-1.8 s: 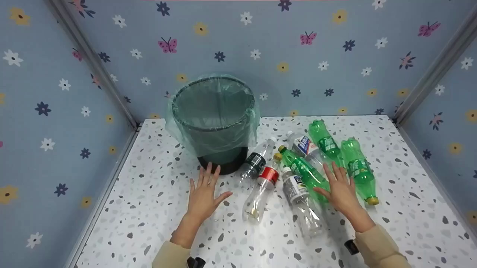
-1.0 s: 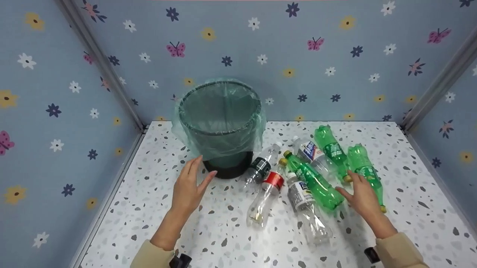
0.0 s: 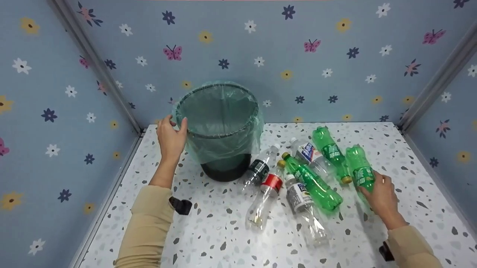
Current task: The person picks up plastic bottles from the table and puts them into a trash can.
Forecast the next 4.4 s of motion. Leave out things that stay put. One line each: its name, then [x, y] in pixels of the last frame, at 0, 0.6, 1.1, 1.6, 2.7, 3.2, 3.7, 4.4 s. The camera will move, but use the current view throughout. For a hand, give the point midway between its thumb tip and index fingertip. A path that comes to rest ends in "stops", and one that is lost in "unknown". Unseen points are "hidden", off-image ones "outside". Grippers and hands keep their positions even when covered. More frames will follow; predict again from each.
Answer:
green soda bottle with yellow cap: [362, 175] [363, 175] [363, 175] [366, 174] [334, 146] [305, 125] [273, 107] [234, 106]
right hand: [363, 176] [364, 180] [365, 183] [368, 183] [342, 156] [315, 133] [284, 111] [243, 104]

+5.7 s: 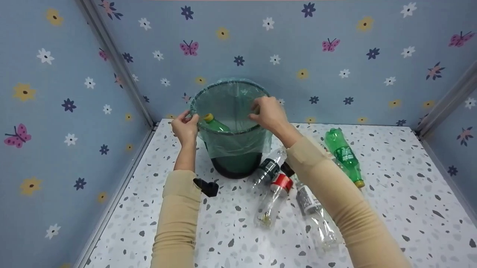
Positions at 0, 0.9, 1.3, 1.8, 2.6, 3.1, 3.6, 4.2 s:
clear bottle with white label: [316, 214] [316, 214] [316, 214] [316, 214] [316, 214] [317, 209] [318, 208] [321, 203]
right hand: [245, 110] [277, 138] [296, 164] [316, 198] [321, 221] [322, 228] [324, 226] [329, 220]

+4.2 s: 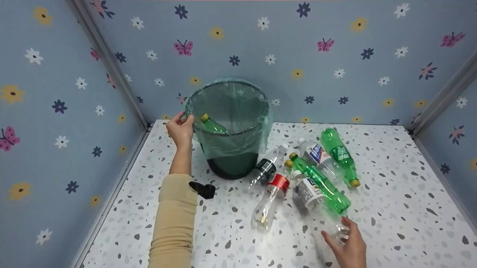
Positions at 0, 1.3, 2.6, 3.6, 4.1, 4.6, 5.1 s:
clear bottle with white label: [318, 204] [306, 139] [258, 107] [236, 108] [239, 112] [236, 129] [236, 129]
right hand: [326, 220] [321, 158] [266, 111] [238, 102] [235, 105] [240, 102] [253, 113]

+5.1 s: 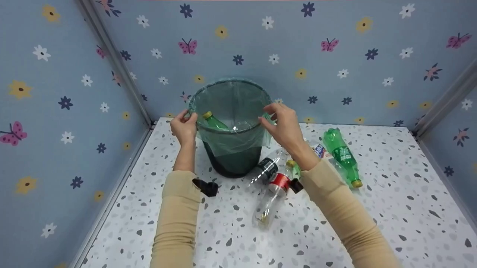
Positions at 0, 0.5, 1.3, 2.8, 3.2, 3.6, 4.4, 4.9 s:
green soda bottle with yellow cap: [296, 170] [296, 170] [296, 170] [321, 185] [321, 184] [320, 172] [317, 142] [301, 120]
right hand: [256, 112] [272, 134] [297, 158] [315, 178] [315, 178] [313, 167] [313, 138] [295, 115]

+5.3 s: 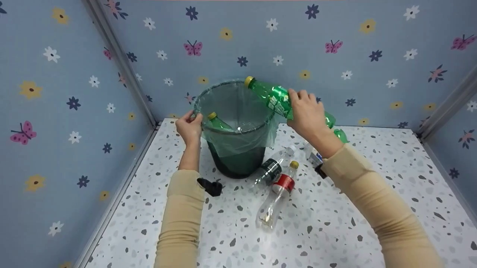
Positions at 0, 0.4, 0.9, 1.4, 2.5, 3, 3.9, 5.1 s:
green soda bottle with yellow cap: [289, 104] [278, 98] [263, 96] [256, 99] [236, 116] stops
clear bottle with blue label: [317, 156] [317, 156] [317, 156] [317, 156] [317, 156] [317, 156] [317, 156] [331, 156]
right hand: [282, 103] [270, 97] [257, 92] [248, 93] [252, 90] [278, 97] [315, 133] [320, 153]

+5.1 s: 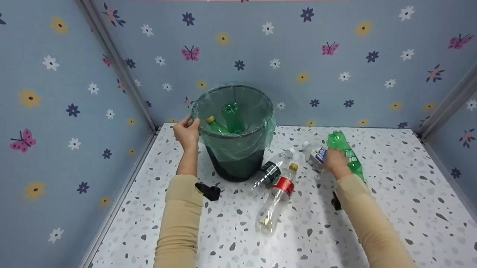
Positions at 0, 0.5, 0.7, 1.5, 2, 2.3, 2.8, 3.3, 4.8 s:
clear bottle with blue label: [323, 159] [325, 160] [324, 159] [322, 158] [323, 151] [320, 143] [313, 132] [296, 115] [227, 94]
right hand: [319, 155] [320, 160] [321, 159] [320, 157] [321, 148] [319, 140] [316, 127] [301, 112] [224, 94]

